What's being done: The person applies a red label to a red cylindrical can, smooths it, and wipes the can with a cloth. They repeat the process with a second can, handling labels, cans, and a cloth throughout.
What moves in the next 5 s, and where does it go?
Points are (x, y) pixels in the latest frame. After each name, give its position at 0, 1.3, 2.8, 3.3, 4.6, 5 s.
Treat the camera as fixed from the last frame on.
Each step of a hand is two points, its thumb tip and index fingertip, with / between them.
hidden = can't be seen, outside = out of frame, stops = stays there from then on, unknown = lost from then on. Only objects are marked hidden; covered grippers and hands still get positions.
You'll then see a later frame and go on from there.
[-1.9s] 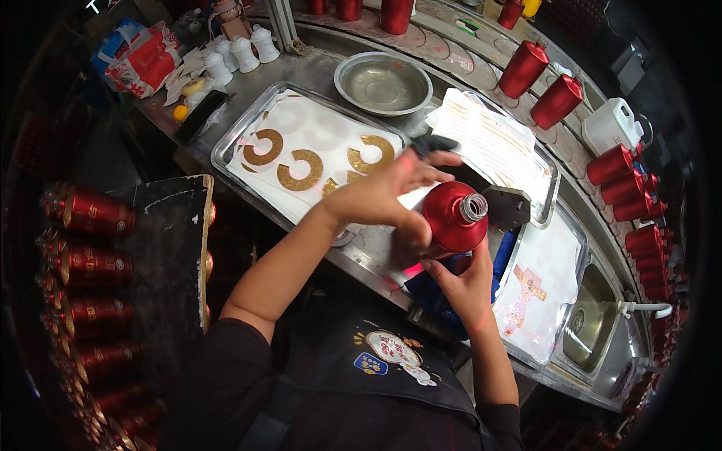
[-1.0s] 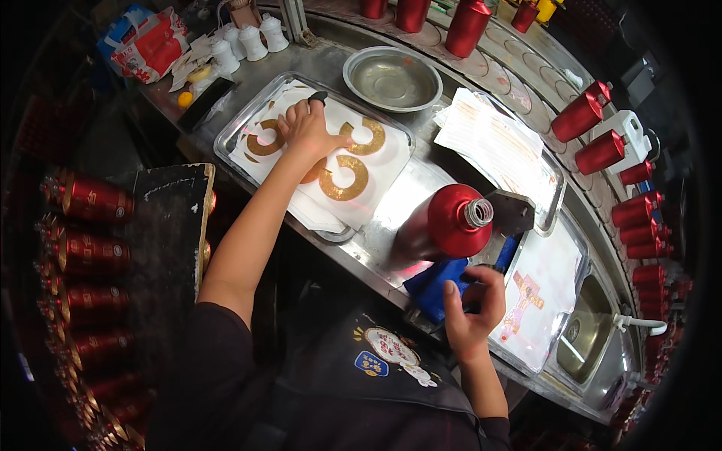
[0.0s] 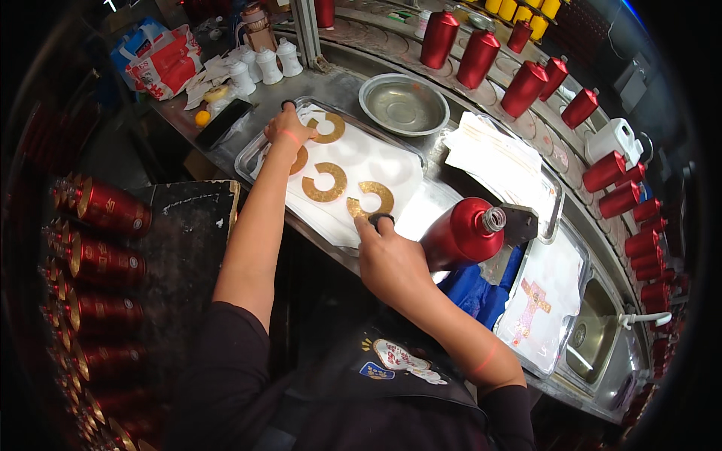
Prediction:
gold C-shaped decal: (326, 126) (545, 189) (487, 240) stops
dark blue squeegee card: hidden (507, 307) (494, 288) (485, 291) (484, 291) hidden
left hand: (314, 136)/(290, 114) (547, 155)/(529, 131) (438, 215)/(426, 184) (460, 238)/(447, 203) (466, 236)/(454, 191) (474, 239)/(459, 195)
right hand: (369, 250)/(363, 222) (523, 257)/(516, 236) (506, 232)/(520, 197) (487, 244)/(522, 200) (490, 240)/(519, 197) (485, 239)/(518, 195)

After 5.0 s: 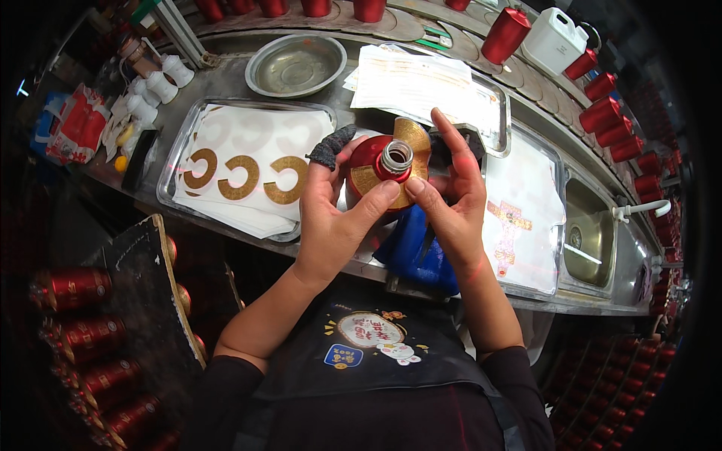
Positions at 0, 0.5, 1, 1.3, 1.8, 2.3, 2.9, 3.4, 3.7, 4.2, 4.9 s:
red metal bottle: (381, 180) (381, 181) (382, 176) (379, 174) (373, 183) (382, 186) (384, 187) (380, 195) (381, 200) stops
gold C-shaped decal: (399, 182) (401, 181) (401, 174) (395, 169) (381, 179) (391, 186) (391, 186) (385, 196) (389, 204) (388, 198) (388, 197)
dark blue squeegee card: hidden hidden hidden hidden hidden (436, 234) (434, 236) (439, 235) (439, 244) (434, 254) (438, 258)
left hand: (392, 185)/(362, 140) (403, 245)/(369, 178) (393, 228)/(376, 193) (412, 223)/(395, 194) (397, 208)/(365, 136) (396, 214)/(381, 133) (407, 214)/(371, 147) (398, 237)/(380, 150) (388, 247)/(389, 149) (383, 206)/(382, 149) (397, 210)/(384, 151)
right hand: (409, 180)/(438, 115) (408, 183)/(436, 116) (407, 173)/(434, 111) (420, 158)/(431, 109) (405, 158)/(421, 99) (418, 174)/(440, 112) (421, 171)/(442, 111) (421, 178)/(438, 117) (426, 179)/(445, 116) (409, 199)/(426, 135) (408, 206)/(414, 146)

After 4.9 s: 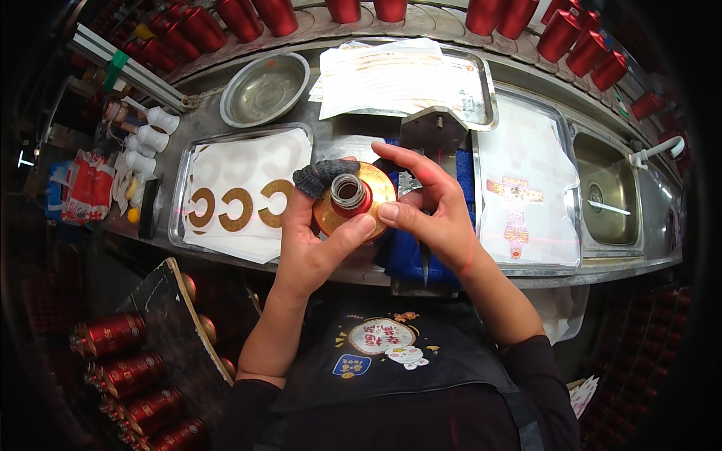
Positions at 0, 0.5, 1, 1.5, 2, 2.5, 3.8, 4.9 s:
gold C-shaped decal: (360, 207) (359, 206) (363, 207) (362, 205) (360, 210) (360, 210) (375, 199) (371, 205)
dark blue squeegee card: (425, 259) (424, 245) (419, 247) (416, 238) (421, 177) (409, 151) (390, 222) (389, 231)
left hand: (367, 220)/(348, 161) (370, 219)/(350, 161) (359, 226)/(343, 161) (361, 229)/(343, 167) (363, 230)/(345, 169) (363, 228)/(337, 163) (395, 226)/(354, 166) (404, 241)/(359, 170)
right hand: (380, 213)/(381, 146) (382, 187)/(370, 151) (415, 228)/(423, 193) (400, 237)/(417, 210) (397, 167)/(413, 141) (395, 147)/(410, 125) (404, 235)/(395, 226) (391, 242)/(391, 237)

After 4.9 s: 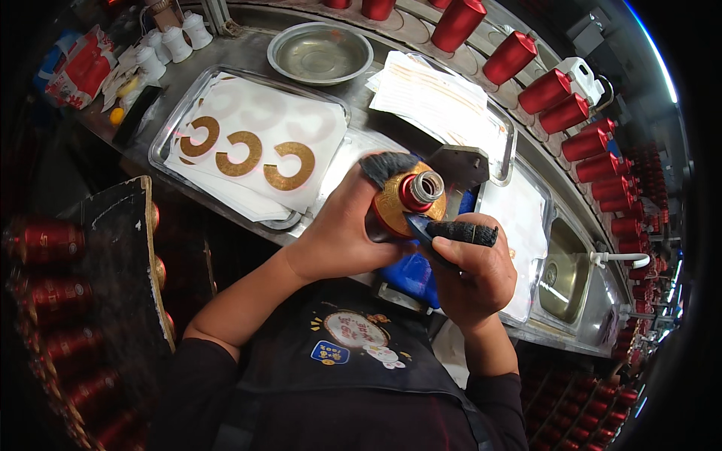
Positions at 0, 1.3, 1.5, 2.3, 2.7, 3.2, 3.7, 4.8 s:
dark blue squeegee card: (429, 236) (412, 237) (392, 255) (452, 199) (462, 223) (447, 162) (451, 159) (447, 220)
left hand: (418, 249)/(413, 172) (407, 242)/(395, 172) (415, 242)/(382, 176) (386, 252)/(386, 177) (389, 267)/(380, 159) (376, 254)/(397, 152) (388, 260)/(404, 170) (414, 249)/(398, 171)
right hand: (419, 246)/(438, 242) (407, 253)/(418, 243) (398, 276)/(403, 265) (442, 189)/(453, 178) (451, 196)/(464, 184) (440, 156)/(450, 146) (435, 151)/(440, 140) (441, 231)/(451, 223)

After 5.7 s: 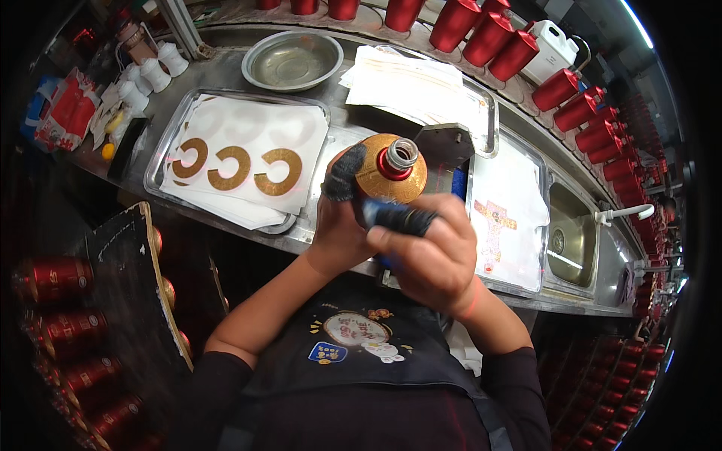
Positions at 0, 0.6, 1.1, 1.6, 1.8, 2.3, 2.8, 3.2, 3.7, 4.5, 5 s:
red metal bottle: (384, 183) (431, 177) (441, 222) (441, 210) stops
gold C-shaped decal: (391, 178) (437, 103) (456, 164) (452, 155) (453, 156) (453, 156) (453, 156) hidden hidden hidden hidden
dark blue squeegee card: (380, 215) (462, 267) (474, 267) (484, 268) (488, 268) (488, 258) (548, 176) (530, 280) hidden hidden (454, 329)
thin gold strip decal: hidden hidden hidden hidden hidden hidden hidden (506, 238) (425, 275) (431, 275) (432, 275)
left hand: (401, 220)/(361, 158) (447, 183)/(397, 117) (467, 207)/(422, 176) (441, 202)/(402, 143) (363, 74)/(345, 70) (344, 56)/(333, 43) (538, 125)/(535, 104) (498, 212)/(498, 174) (404, 265)/(390, 241) (412, 276)/(385, 196) (415, 264)/(387, 194)
right hand: (392, 243)/(379, 231) (440, 272)/(461, 235) (424, 285)/(459, 238) (436, 286)/(453, 233) (472, 270)/(474, 231) (475, 264)/(478, 228) (543, 144)/(543, 110) (512, 233)/(511, 240) (440, 281)/(448, 285) (452, 280)/(456, 284) (451, 281)/(455, 286)

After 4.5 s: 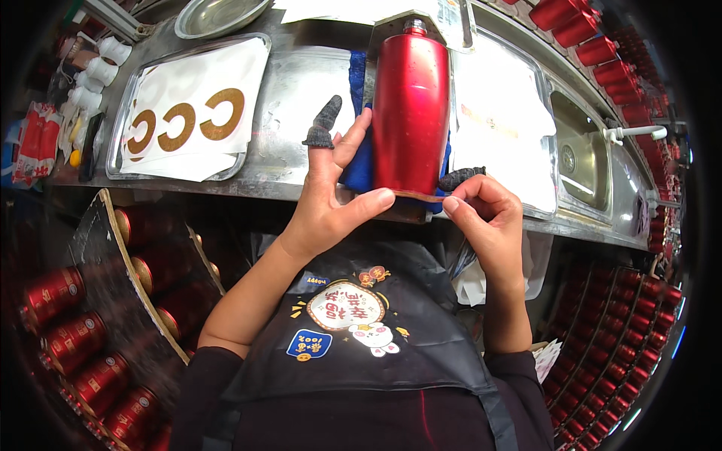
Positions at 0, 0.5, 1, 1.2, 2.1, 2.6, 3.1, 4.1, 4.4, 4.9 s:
dark blue squeegee card: hidden (457, 264) (458, 261) (459, 260) (459, 260) (461, 256) (457, 253) (467, 257) (463, 251) (449, 244)
left hand: (392, 200)/(341, 109) (394, 185)/(345, 108) (389, 184)/(343, 106) (391, 184)/(342, 108) (385, 186)/(347, 119) (377, 218)/(379, 190) (383, 216)/(381, 195) (372, 216)/(364, 188) (373, 212)/(379, 192) (413, 190)/(419, 165)
right hand: (446, 200)/(453, 206) (445, 202)/(451, 208) (443, 201)/(449, 206) (443, 200)/(450, 205) (445, 199)/(450, 206) (442, 195)/(447, 200) (440, 194)/(446, 202) (445, 200)/(452, 205) (440, 195)/(447, 200) (430, 193)/(437, 195)

